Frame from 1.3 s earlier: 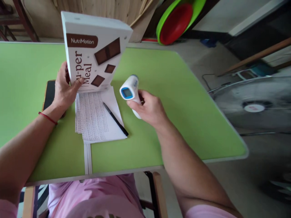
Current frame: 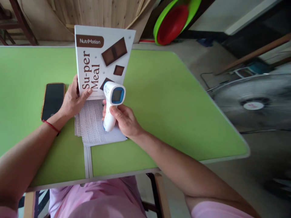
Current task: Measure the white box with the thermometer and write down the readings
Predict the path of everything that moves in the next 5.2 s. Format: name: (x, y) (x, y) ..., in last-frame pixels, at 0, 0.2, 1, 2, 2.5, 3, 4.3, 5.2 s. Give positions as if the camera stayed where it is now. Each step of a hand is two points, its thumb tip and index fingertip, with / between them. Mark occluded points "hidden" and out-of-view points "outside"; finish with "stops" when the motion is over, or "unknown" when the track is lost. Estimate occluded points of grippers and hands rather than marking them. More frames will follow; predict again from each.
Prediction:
white Super Meal box: (103, 62) (103, 62) (102, 62) (93, 59) (96, 69) (100, 80) stops
white and blue infrared thermometer: (113, 103) (113, 103) (138, 99) (129, 105) (126, 104) (130, 112) stops
black pen: (116, 121) (116, 121) (116, 121) (116, 121) (116, 121) (115, 115) (150, 149) (148, 148)
left hand: (94, 89)/(90, 82) (94, 89)/(90, 82) (95, 91)/(88, 80) (90, 91)/(78, 66) unknown
right hand: (110, 107)/(105, 109) (111, 106)/(106, 109) (127, 103)/(130, 101) (122, 110)/(131, 111) (120, 112)/(129, 108) (117, 120)/(108, 116) (118, 141)/(119, 144) (117, 140)/(119, 144)

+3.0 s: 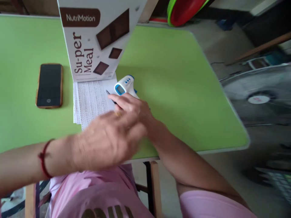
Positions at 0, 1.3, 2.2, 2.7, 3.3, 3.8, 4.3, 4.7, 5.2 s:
black pen: (114, 101) (149, 137) (147, 135) (148, 135) (150, 134) stops
left hand: (136, 140)/(135, 136) (117, 157)/(130, 150) stops
right hand: (115, 106)/(106, 101) (114, 128)/(116, 131) (114, 127)/(116, 131) (114, 127)/(117, 132) (116, 126)/(118, 130) stops

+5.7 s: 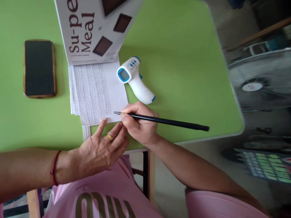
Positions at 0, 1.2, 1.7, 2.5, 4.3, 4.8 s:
white Super Meal box: (95, 19) (95, 19) (95, 19) (95, 19) (95, 19) outside
white and blue infrared thermometer: (135, 80) (135, 80) (135, 80) (135, 80) (135, 80) (130, 75)
black pen: (161, 121) (144, 110) (138, 114) (141, 110) (138, 94) (126, 97)
left hand: (117, 149)/(128, 138) (116, 148)/(126, 139) (116, 148)/(126, 139) (117, 149)/(126, 139) (136, 176)/(138, 153) (71, 42)/outside
right hand: (121, 114)/(123, 118) (117, 109)/(119, 98) (116, 112)/(116, 101) (118, 107)/(117, 99) (132, 86)/(117, 87) (126, 90)/(134, 83)

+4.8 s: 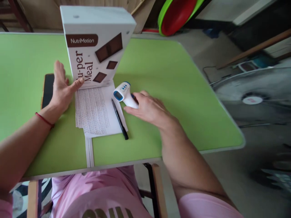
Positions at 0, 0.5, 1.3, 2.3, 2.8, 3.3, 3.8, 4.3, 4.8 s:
white Super Meal box: (95, 50) (96, 50) (102, 60) (101, 61) (98, 61) (77, 43) (83, 46) (88, 48) (94, 52)
white and blue infrared thermometer: (126, 96) (123, 94) (113, 103) (113, 105) (128, 97) (148, 87) (144, 87) (130, 89) (124, 89)
left hand: (81, 78)/(59, 50) (83, 78)/(71, 59) (84, 84)/(82, 70) (88, 86)/(85, 75) (86, 81)/(85, 76) (77, 78)/(74, 66) (80, 77)/(70, 59) (87, 86)/(57, 52) unknown
right hand: (124, 108)/(131, 102) (118, 111)/(117, 102) (105, 113)/(102, 109) (104, 113)/(103, 111) (112, 110)/(117, 106) (127, 97)/(131, 99) (125, 97)/(130, 96) (120, 97)/(129, 91) (118, 97)/(125, 90)

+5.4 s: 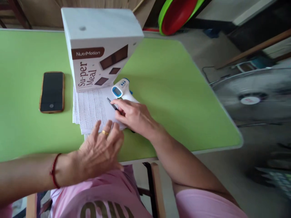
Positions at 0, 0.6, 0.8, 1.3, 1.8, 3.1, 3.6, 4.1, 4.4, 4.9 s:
black pen: (118, 111) (133, 129) (138, 131) (136, 133) (136, 134) (142, 133) (140, 133) (143, 132) stops
left hand: (122, 157)/(120, 131) (111, 154)/(120, 142) (112, 154)/(122, 140) (112, 155)/(123, 142) (112, 155)/(123, 142) (112, 153)/(123, 141) stops
right hand: (116, 109)/(111, 105) (128, 116)/(115, 117) (113, 126)/(112, 124) (109, 128)/(110, 130) (108, 128)/(110, 131) (111, 127)/(113, 130) (110, 127)/(113, 131) (113, 126)/(115, 129) stops

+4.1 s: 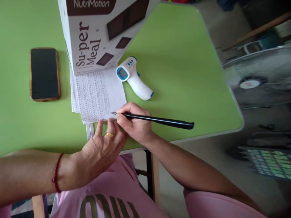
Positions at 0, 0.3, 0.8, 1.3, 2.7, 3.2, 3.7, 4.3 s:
white Super Meal box: (102, 25) (102, 25) (102, 25) (102, 25) (102, 25) (98, 16) (97, 13) (103, 39)
white and blue infrared thermometer: (134, 78) (134, 78) (134, 78) (134, 78) (134, 78) (134, 78) (129, 73) (135, 87)
black pen: (153, 119) (151, 120) (153, 119) (151, 120) (120, 100) (117, 101) (117, 101) hidden
left hand: (114, 144)/(125, 130) (114, 143)/(126, 130) (114, 143)/(126, 129) (114, 143)/(126, 129) (106, 105)/(112, 82) (82, 67)/(67, 32) (84, 62)/(71, 36) (78, 61)/(77, 46)
right hand: (117, 114)/(119, 118) (117, 114)/(119, 119) (117, 113)/(119, 117) (116, 114)/(118, 118) (116, 86)/(106, 85) (118, 82)/(108, 80) (124, 84)/(130, 81) (124, 97)/(113, 91)

